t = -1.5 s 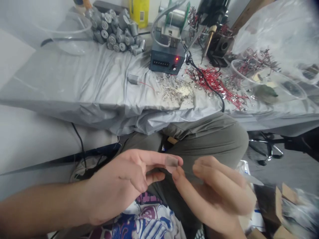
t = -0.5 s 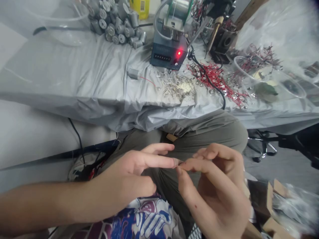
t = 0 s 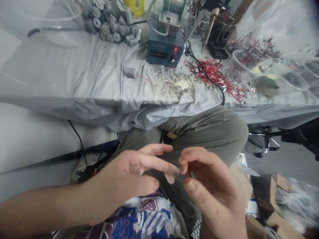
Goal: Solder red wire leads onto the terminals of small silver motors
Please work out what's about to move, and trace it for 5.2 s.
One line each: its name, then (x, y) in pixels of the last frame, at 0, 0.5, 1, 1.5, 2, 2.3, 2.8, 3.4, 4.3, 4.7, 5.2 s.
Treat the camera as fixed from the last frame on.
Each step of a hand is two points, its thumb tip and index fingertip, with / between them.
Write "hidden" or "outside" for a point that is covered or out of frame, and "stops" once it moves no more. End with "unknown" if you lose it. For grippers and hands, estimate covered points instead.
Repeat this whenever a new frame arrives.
skin-colored adhesive bandage: (172, 172) (171, 174) (177, 176) (176, 175) (169, 174) (166, 173) (165, 167) (177, 166) (176, 160) (159, 129) (156, 127)
left hand: (162, 189)/(181, 179) (157, 194)/(178, 179) (163, 205)/(181, 180) (165, 198)/(178, 177) (170, 185)/(171, 182) (168, 180)/(171, 180) (164, 163)/(167, 174) (161, 172)/(182, 170) (150, 140)/(184, 163) (124, 121)/(164, 128) (117, 120)/(159, 125)
right hand: (182, 175)/(184, 161) (170, 176)/(168, 168) (171, 178)/(171, 175) (176, 182)/(173, 164) (174, 177)/(165, 165) (172, 182)/(168, 159) (168, 183)/(167, 160) (171, 171)/(169, 164) (174, 170)/(177, 150) (165, 158)/(159, 160) (165, 161)/(164, 165)

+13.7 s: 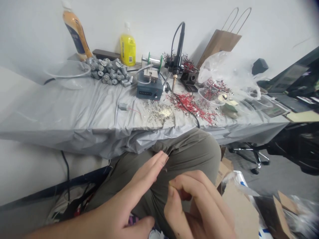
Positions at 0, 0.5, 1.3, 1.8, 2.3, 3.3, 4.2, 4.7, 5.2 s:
skin-colored adhesive bandage: (164, 160) (168, 166) (160, 161) (164, 170) (162, 173) (156, 189) (158, 200) (154, 206) (153, 201)
left hand: (144, 216)/(166, 161) (141, 225)/(169, 166) (146, 194)/(163, 160) (144, 200)/(164, 169) (149, 215)/(164, 174) (141, 201)/(159, 191) (141, 203)/(159, 191) (142, 214)/(157, 192) (137, 223)/(156, 193)
right hand: (175, 186)/(170, 196) (172, 180)/(167, 179) unknown

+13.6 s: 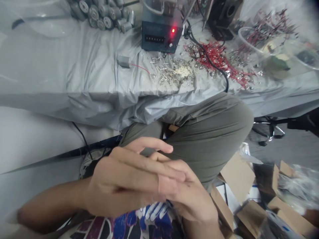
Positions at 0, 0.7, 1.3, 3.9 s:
skin-colored adhesive bandage: (168, 187) (164, 150) (168, 160) (152, 157)
left hand: (165, 184)/(173, 176) (159, 159)/(165, 162) (168, 170)/(167, 180) (158, 152)/(159, 158)
right hand: (157, 190)/(160, 194) (182, 154)/(180, 141) (182, 154)/(175, 153) (217, 190)/(197, 156)

